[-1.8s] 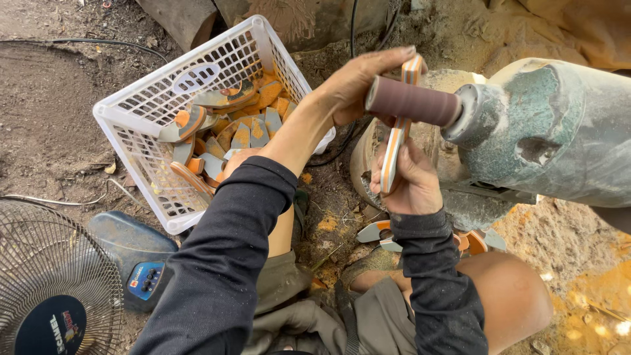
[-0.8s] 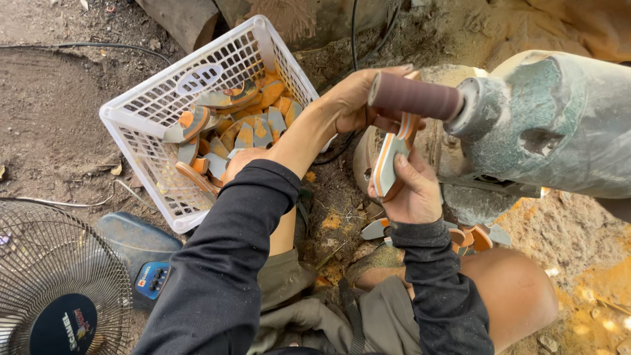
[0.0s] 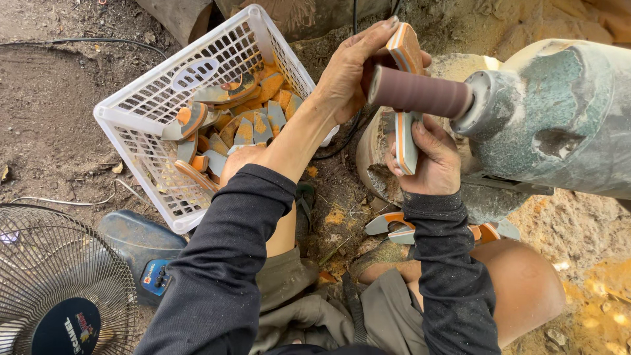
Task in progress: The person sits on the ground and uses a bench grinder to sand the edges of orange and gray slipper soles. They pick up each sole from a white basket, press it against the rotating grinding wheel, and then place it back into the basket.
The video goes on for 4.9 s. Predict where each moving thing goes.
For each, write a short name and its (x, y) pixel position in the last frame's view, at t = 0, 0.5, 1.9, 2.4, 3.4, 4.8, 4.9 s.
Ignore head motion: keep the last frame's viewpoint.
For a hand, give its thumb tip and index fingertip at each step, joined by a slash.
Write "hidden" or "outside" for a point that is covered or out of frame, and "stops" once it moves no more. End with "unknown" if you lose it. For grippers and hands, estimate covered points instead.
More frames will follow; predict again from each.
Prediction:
orange and gray curved sole piece: (406, 116) (400, 120) (401, 119) (393, 133) (395, 131) (394, 139) (397, 140)
left hand: (385, 23)/(412, 34) (394, 37)/(411, 53) (406, 34)/(421, 42) (398, 61)/(410, 84) (402, 70)/(422, 85) (400, 97)/(414, 109) (397, 104)/(412, 104)
right hand: (425, 125)/(410, 110) (407, 142)/(396, 114) (403, 141)/(393, 115) (388, 156)/(385, 130) (396, 149)/(385, 133) (412, 134)/(381, 159) (411, 141)/(380, 165)

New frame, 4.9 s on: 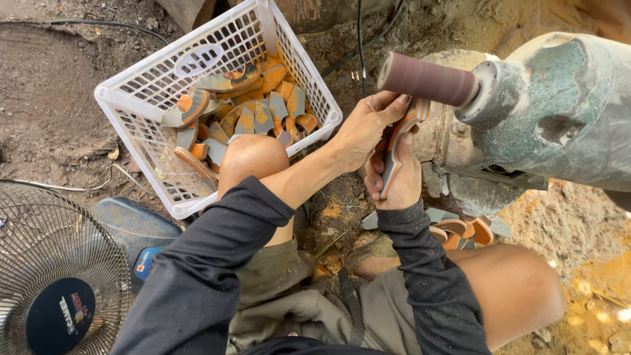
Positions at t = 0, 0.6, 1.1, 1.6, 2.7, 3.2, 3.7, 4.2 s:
orange and gray curved sole piece: (402, 133) (403, 109) (462, 50) (463, 50) (419, 56) (423, 57) (413, 106) (401, 133)
left hand: (405, 97)/(419, 99) (394, 86)/(405, 83) (412, 75)/(423, 69) (411, 75)/(420, 68) (409, 92)/(413, 93) (409, 85)/(419, 80) (397, 97)/(405, 86) (385, 127)/(388, 115)
right hand: (416, 134)/(384, 157) (379, 132)/(381, 134) (388, 108)/(390, 114) (387, 110)/(389, 115) (402, 123)/(399, 117) (402, 120)/(402, 113) (385, 137)/(388, 136) (423, 135)/(423, 128)

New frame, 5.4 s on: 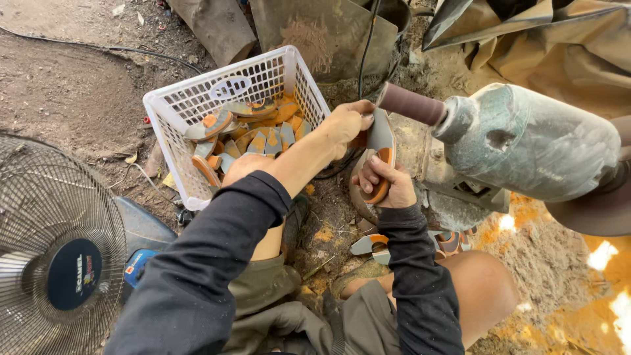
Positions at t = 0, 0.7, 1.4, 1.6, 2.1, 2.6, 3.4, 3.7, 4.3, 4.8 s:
orange and gray curved sole piece: (383, 153) (404, 129) (406, 130) (405, 133) (404, 130) (407, 126) (406, 128) (406, 128) (403, 141) (399, 146)
left hand: (370, 115)/(381, 111) (400, 105)/(407, 98) (402, 108)/(410, 94) (403, 106)/(406, 105) (399, 105)/(406, 105) (403, 102)/(409, 103) (405, 100)/(412, 94) (407, 100)/(413, 89) (402, 113)/(411, 116) (398, 121)/(411, 118)
right hand: (375, 154)/(375, 163) (389, 129)/(385, 139) (391, 128)/(387, 136) (389, 132)/(386, 140) (390, 132)/(387, 142) (391, 128)/(387, 137) (388, 133)/(386, 145) (389, 130)/(386, 143) (383, 149)/(380, 161) (379, 161)/(377, 176)

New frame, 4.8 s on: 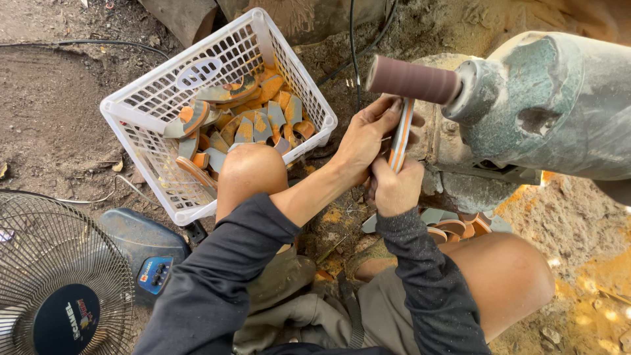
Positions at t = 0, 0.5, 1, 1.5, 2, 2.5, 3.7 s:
orange and gray curved sole piece: (401, 138) (409, 114) (407, 126) (397, 146) (403, 113) (400, 124) (397, 147)
left hand: (396, 108)/(413, 102) (404, 81)/(418, 83) (404, 93)/(420, 94) (395, 111)/(405, 100) (396, 73)/(403, 65) (395, 86)/(402, 80) (392, 97)/(407, 107)
right hand: (379, 159)/(378, 176) (396, 126)/(399, 139) (394, 141)/(398, 151) (377, 154)/(374, 164) (386, 116)/(382, 118) (383, 132)/(380, 132) (413, 117)/(389, 128)

